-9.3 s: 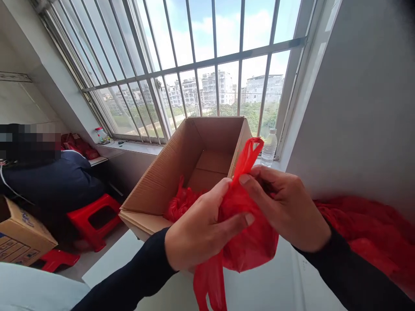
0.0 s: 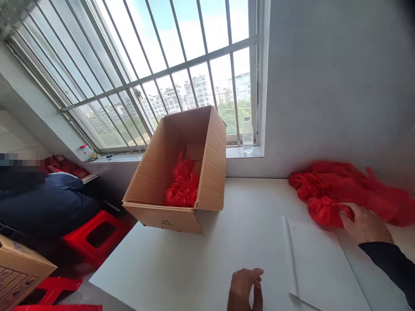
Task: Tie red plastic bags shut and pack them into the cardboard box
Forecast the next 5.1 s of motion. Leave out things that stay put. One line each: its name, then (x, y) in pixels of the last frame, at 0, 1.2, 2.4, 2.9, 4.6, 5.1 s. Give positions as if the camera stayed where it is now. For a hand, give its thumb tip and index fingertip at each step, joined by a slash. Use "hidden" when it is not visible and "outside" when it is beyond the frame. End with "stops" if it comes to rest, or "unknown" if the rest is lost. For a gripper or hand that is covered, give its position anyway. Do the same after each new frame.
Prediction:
red plastic bag: (327, 212) (272, 229) (268, 238) (267, 233) (264, 240) (265, 238)
right hand: (339, 208)/(340, 210) (280, 232)/(274, 226) (291, 228)/(293, 235) (308, 231)/(308, 226) (269, 244)/(263, 244) unknown

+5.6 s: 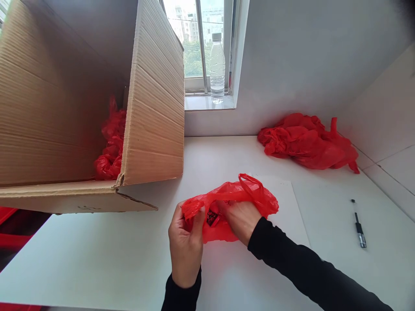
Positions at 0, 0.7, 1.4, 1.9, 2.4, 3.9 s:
red plastic bag: (226, 211) (222, 221) (220, 238) (239, 245) (224, 233) (235, 239)
left hand: (203, 208)/(201, 203) (180, 197)/(207, 207) (200, 200)/(210, 195) (231, 210)/(237, 217) (231, 213)/(238, 216) (213, 216)/(224, 198)

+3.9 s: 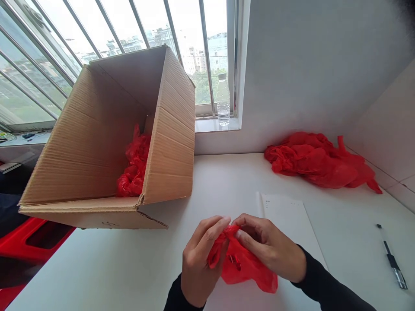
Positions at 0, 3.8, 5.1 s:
red plastic bag: (280, 159) (281, 155) (239, 215)
left hand: (222, 235)/(232, 217) (242, 215)/(242, 195) (225, 227)/(228, 207)
right hand: (236, 229)/(230, 235) (279, 159)/(283, 153) (246, 219)/(242, 209)

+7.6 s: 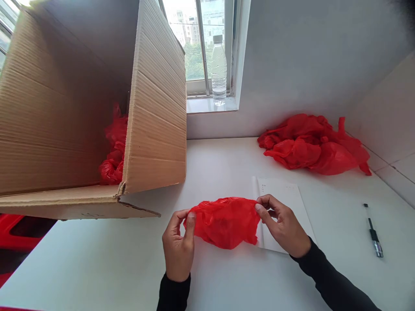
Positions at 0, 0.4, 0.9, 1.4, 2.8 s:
red plastic bag: (225, 221) (222, 227) (220, 230) (218, 234) (222, 240)
left hand: (196, 216)/(198, 213) (199, 221)/(200, 216) (191, 229)/(186, 228) (196, 235)/(193, 224) (196, 242)/(199, 244)
right hand: (256, 207)/(256, 212) (246, 210)/(246, 214) (257, 210)/(255, 210) (231, 245)/(218, 248) (246, 236)/(239, 249)

